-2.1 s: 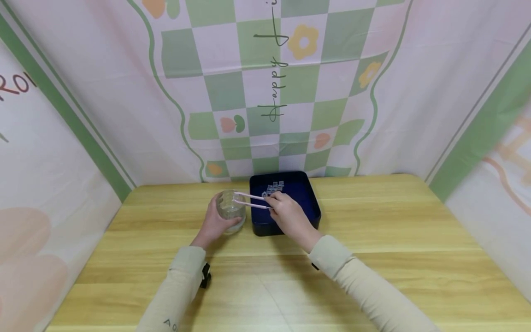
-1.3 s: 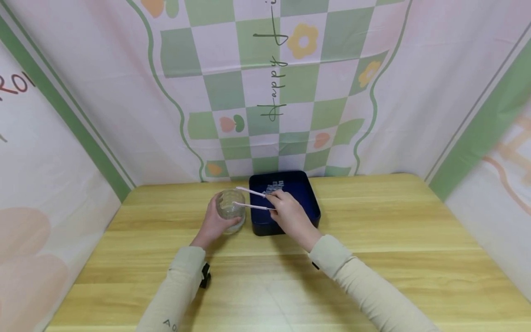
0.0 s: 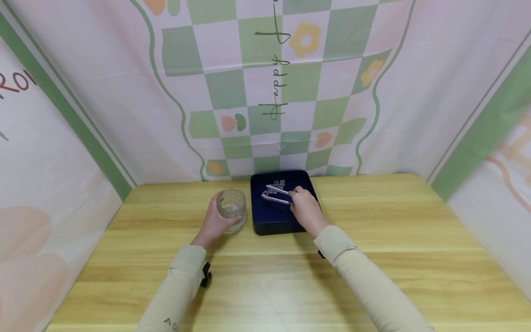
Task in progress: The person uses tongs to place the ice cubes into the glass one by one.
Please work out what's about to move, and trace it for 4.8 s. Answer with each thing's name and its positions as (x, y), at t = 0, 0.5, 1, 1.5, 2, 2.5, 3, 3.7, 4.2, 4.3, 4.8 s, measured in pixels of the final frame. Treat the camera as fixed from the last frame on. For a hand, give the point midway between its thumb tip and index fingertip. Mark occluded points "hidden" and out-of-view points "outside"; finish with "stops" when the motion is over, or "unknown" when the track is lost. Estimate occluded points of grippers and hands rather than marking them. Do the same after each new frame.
pale pink tongs: (282, 196) (279, 196) (279, 198) (279, 199) (279, 198) (283, 194) (278, 190) (258, 200) (255, 202) (254, 202) (268, 187)
clear ice cube: (266, 193) (266, 193) (265, 194) (264, 194) (264, 193) (266, 189) (259, 183) (235, 194) hidden hidden hidden
right hand: (300, 199) (297, 199) (298, 202) (298, 202) (299, 200) (303, 197) (300, 193) (278, 203) (274, 206) (274, 205) (288, 190)

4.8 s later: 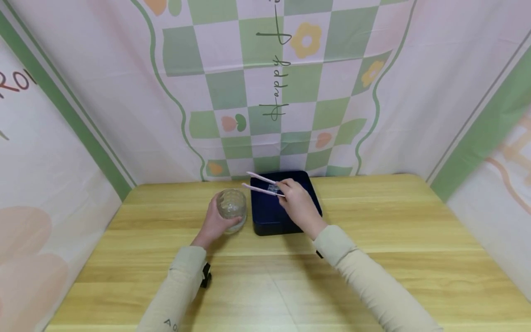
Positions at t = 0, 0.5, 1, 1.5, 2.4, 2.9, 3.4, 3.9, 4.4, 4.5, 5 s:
pale pink tongs: (268, 187) (287, 186) (287, 193) (286, 194) (286, 197) (287, 196) (290, 194) (286, 190) (272, 189) (269, 190) (256, 200)
clear ice cube: hidden (274, 191) (274, 191) (274, 191) (271, 192) (272, 192) (274, 189) (269, 183) (252, 183) (248, 183) (234, 196)
right hand: (289, 190) (307, 189) (309, 196) (308, 197) (308, 201) (309, 200) (312, 197) (308, 193) (293, 193) (290, 194) (278, 203)

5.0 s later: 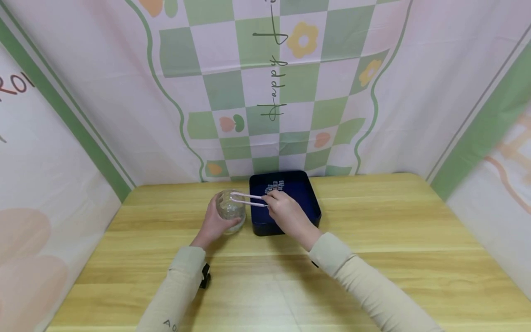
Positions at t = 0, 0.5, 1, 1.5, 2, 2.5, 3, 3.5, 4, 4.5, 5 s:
pale pink tongs: (255, 200) (255, 203) (262, 194) (288, 184) (291, 191) (290, 191) (291, 193) (291, 194) (292, 193) (290, 189) (270, 188)
clear ice cube: (280, 188) (280, 188) (280, 188) (280, 188) (280, 188) (280, 188) (276, 189) (277, 189) (278, 188) (273, 184) (250, 182)
right hand: (276, 203) (276, 205) (282, 197) (307, 188) (313, 196) (312, 195) (314, 199) (313, 199) (315, 198) (311, 192) (292, 192)

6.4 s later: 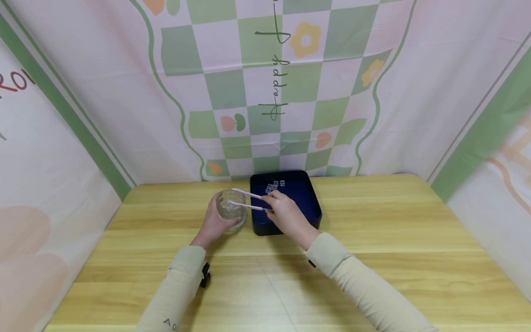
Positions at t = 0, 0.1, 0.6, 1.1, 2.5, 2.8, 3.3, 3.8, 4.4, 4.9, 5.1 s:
pale pink tongs: (256, 202) (256, 202) (262, 192) (284, 178) (295, 186) (294, 187) (293, 188) (293, 189) (296, 186) (294, 184) (294, 183)
right hand: (274, 205) (274, 205) (282, 196) (302, 182) (317, 192) (316, 192) (316, 194) (316, 193) (318, 192) (317, 187) (316, 187)

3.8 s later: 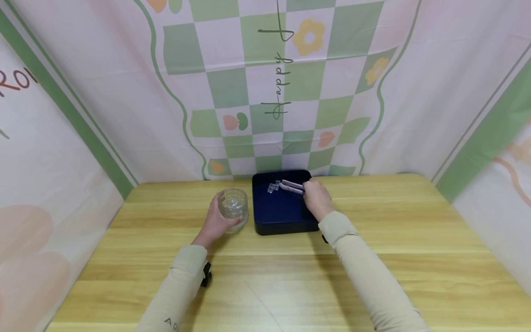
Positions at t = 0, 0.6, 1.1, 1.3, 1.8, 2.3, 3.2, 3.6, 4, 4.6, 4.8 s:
pale pink tongs: (295, 188) (298, 186) (297, 183) (296, 182) (290, 181) (270, 188) (258, 202) (258, 199) (263, 191) (281, 186) (283, 189)
clear ice cube: (283, 184) (284, 181) (281, 177) (279, 176) (271, 174) (249, 182) (234, 198) hidden hidden hidden hidden
right hand: (319, 193) (320, 192) (319, 187) (319, 187) (313, 187) (293, 192) (277, 205) (278, 202) (284, 195) (301, 188) (302, 192)

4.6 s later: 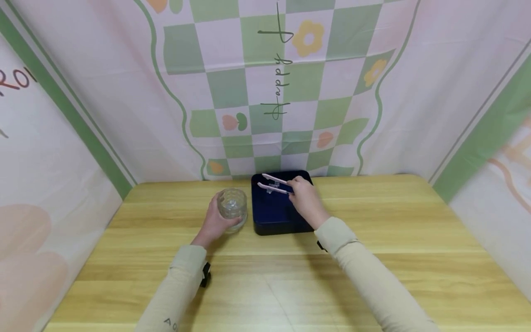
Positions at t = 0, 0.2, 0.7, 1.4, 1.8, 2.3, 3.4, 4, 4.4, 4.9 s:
pale pink tongs: (280, 186) (282, 189) (282, 192) (285, 194) (285, 195) (285, 196) (275, 187) (256, 199) stops
clear ice cube: (269, 191) (269, 191) (269, 191) (271, 192) (270, 192) (270, 192) (254, 180) (234, 196) (235, 199) hidden
right hand: (300, 188) (300, 192) (302, 195) (306, 196) (307, 198) (306, 199) (297, 191) (277, 203) stops

